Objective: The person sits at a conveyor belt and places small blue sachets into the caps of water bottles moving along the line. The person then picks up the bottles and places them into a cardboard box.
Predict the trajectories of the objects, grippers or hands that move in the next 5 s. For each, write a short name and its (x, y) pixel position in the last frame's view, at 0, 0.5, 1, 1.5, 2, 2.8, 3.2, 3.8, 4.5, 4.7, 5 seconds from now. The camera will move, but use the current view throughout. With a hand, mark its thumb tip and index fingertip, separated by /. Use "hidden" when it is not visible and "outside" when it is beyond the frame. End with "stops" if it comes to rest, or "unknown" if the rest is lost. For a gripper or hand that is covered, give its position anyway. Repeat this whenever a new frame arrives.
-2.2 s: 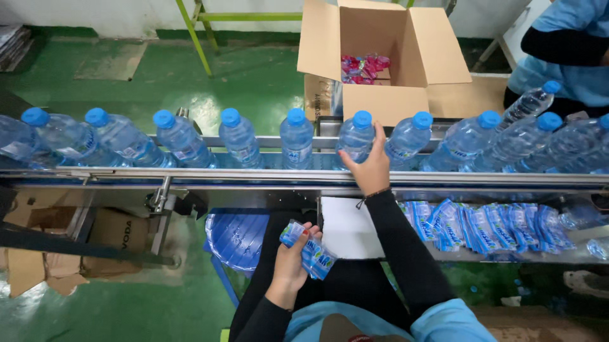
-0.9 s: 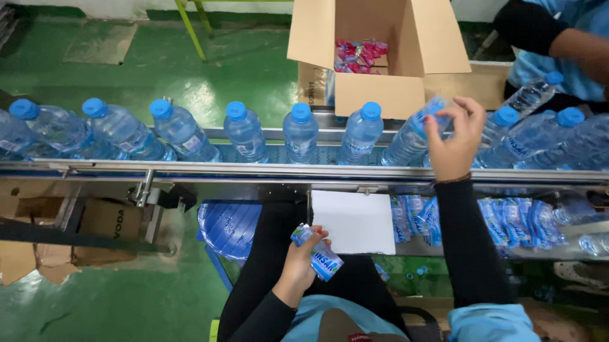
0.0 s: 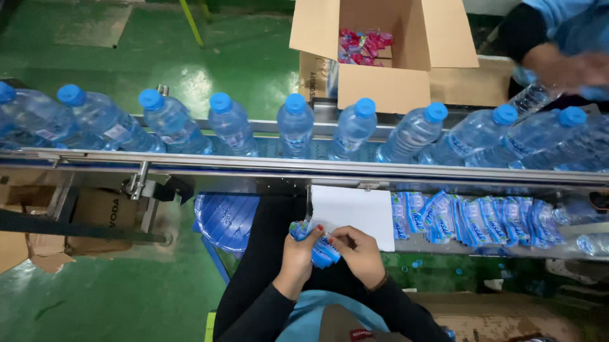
stack of blue label sleeves: (316, 244) (319, 244) (317, 242) (333, 247) (333, 245) (327, 247) (332, 243) (327, 243) (319, 248) (314, 250) (315, 256)
blue label sleeve: hidden (411, 107) (388, 140) hidden hidden hidden hidden hidden hidden hidden hidden
blue label sleeve: hidden hidden hidden (444, 183) (433, 146) hidden hidden hidden hidden hidden hidden
blue label sleeve: hidden hidden hidden hidden hidden (540, 161) (530, 136) hidden hidden hidden hidden
blue label sleeve: hidden hidden hidden hidden hidden hidden hidden hidden hidden (338, 233) (484, 136)
left hand: (322, 229)/(317, 226) (321, 229)/(323, 219) (321, 223)/(317, 224) (336, 230)/(338, 220) (339, 227)/(340, 225) (328, 234)/(333, 220) (334, 228)/(334, 226) (334, 234)/(331, 226) (323, 233)/(323, 223) (317, 232)/(318, 221) (317, 240)/(321, 228)
right hand: (331, 239)/(331, 238) (415, 117)/(419, 126) (343, 180)/(376, 155) (463, 185)/(451, 187) (421, 142)/(481, 124) (552, 170)/(543, 168) (510, 130)/(571, 123) (353, 237)/(360, 225) (336, 244)/(339, 243) (352, 232)/(351, 231) (485, 136)/(475, 146)

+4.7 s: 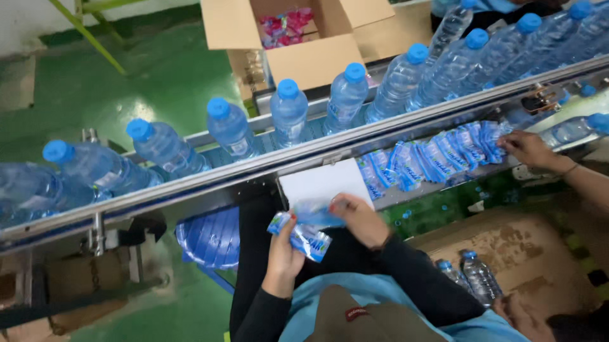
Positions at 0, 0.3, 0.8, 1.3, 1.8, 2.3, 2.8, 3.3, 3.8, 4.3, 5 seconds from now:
stack of blue label sleeves: (301, 237) (303, 243) (293, 251) (299, 222) (303, 221) (288, 220) (283, 216) (280, 219) (268, 219) (263, 224) (247, 251)
blue label sleeve: (317, 214) (414, 79) (341, 103) hidden hidden hidden hidden hidden hidden hidden hidden
blue label sleeve: hidden hidden hidden hidden (345, 174) (296, 117) hidden hidden hidden hidden hidden
blue label sleeve: hidden hidden hidden hidden hidden hidden hidden (280, 88) (241, 133) hidden hidden
blue label sleeve: hidden hidden hidden hidden hidden hidden hidden hidden hidden (263, 188) (213, 151)
left hand: (298, 219)/(296, 210) (300, 227)/(300, 215) (288, 231)/(293, 226) (306, 205)/(299, 207) (301, 204)/(297, 194) (284, 207)/(283, 205) (286, 202)/(283, 201) (277, 203)/(279, 196) (265, 201)/(264, 202) (254, 208)/(252, 203) (240, 237)/(242, 226)
right hand: (330, 208)/(328, 207) (414, 79)/(409, 91) (326, 99)/(362, 65) (311, 223)/(312, 213) (359, 162)/(355, 163) (288, 119)/(316, 78) (297, 205)/(298, 206) (292, 88)/(306, 96) (231, 139)/(252, 83) (279, 191)/(277, 189) (215, 169)/(232, 121)

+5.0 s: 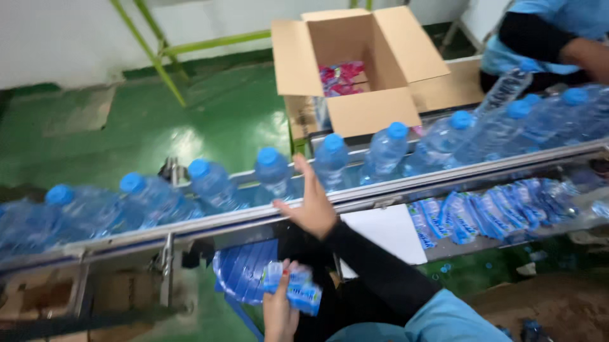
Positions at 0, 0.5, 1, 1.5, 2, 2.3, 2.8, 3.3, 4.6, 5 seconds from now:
stack of blue label sleeves: (292, 287) (343, 279) (344, 290) (301, 276) (354, 269) (354, 271) (345, 273) (345, 276) (350, 273) (350, 275)
blue label sleeve: hidden hidden (476, 167) (388, 160) hidden hidden hidden hidden hidden hidden
blue label sleeve: hidden hidden hidden hidden hidden (502, 134) (405, 162) hidden hidden hidden
left hand: (288, 272)/(288, 261) (343, 270)/(339, 268) (342, 275)/(342, 261) (297, 260)/(306, 255) (353, 253)/(351, 247) (353, 254)/(353, 244) (345, 255)/(346, 251) (341, 258)/(340, 248) (350, 256)/(344, 247) (346, 259)/(346, 250)
right hand: (278, 205)/(300, 162) (354, 290)/(355, 274) (480, 186)/(472, 189) (374, 167)/(417, 134) (382, 256)/(380, 256) (492, 143)/(486, 150) (396, 169)/(442, 141) (393, 240)/(389, 241) (366, 269)/(366, 269) (528, 187)/(528, 188)

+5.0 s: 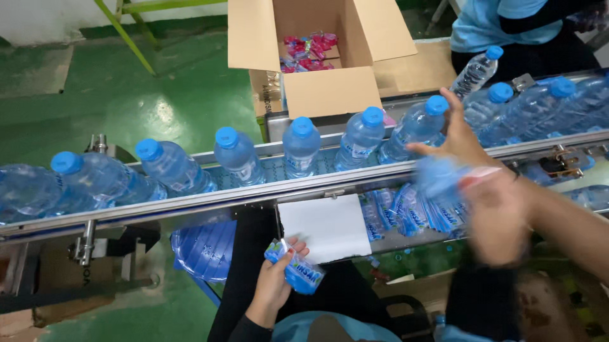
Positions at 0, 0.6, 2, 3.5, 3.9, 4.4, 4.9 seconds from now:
stack of blue label sleeves: (295, 266) (287, 270) (279, 273) (274, 277) (243, 275) (218, 286) (188, 293)
blue label sleeve: (441, 180) (486, 78) hidden hidden hidden hidden hidden
blue label sleeve: hidden hidden hidden (268, 139) (176, 181) hidden hidden
blue label sleeve: hidden hidden hidden hidden hidden (222, 200) (162, 182)
left hand: (291, 250)/(295, 239) (284, 249)/(289, 246) (282, 254)/(280, 254) (270, 267)/(272, 246) (245, 258)/(251, 243) (210, 271)/(213, 251) (177, 277)/(186, 263)
right hand: (472, 184)/(472, 184) (500, 81)/(500, 90) (318, 193)/(343, 165) (268, 135)/(268, 127) (234, 251)/(237, 239) (230, 184)/(238, 191) (152, 182)/(171, 139)

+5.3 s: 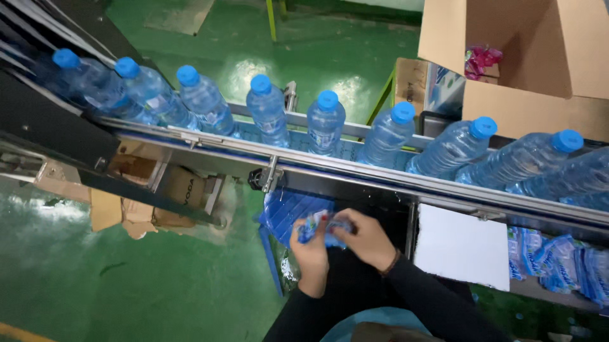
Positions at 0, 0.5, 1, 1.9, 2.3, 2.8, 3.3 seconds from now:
stack of blue label sleeves: (322, 231) (332, 230) (302, 230) (300, 233) hidden hidden hidden
blue label sleeve: hidden (391, 94) (308, 136) hidden hidden hidden hidden
blue label sleeve: hidden hidden hidden (300, 120) (269, 128) hidden hidden
blue label sleeve: hidden hidden hidden hidden (293, 231) (294, 85) (259, 128)
left hand: (325, 221)/(318, 225) (326, 219)/(325, 199) (299, 212)/(299, 214) (292, 219)/(302, 203) (280, 215)/(288, 204) (274, 218)/(282, 202) (263, 216)/(264, 208)
right hand: (332, 232)/(333, 222) (386, 103)/(395, 120) (309, 185)/(330, 159) (287, 126)/(322, 82) (283, 205)/(293, 191) (302, 97)/(308, 103) (258, 171)/(289, 125)

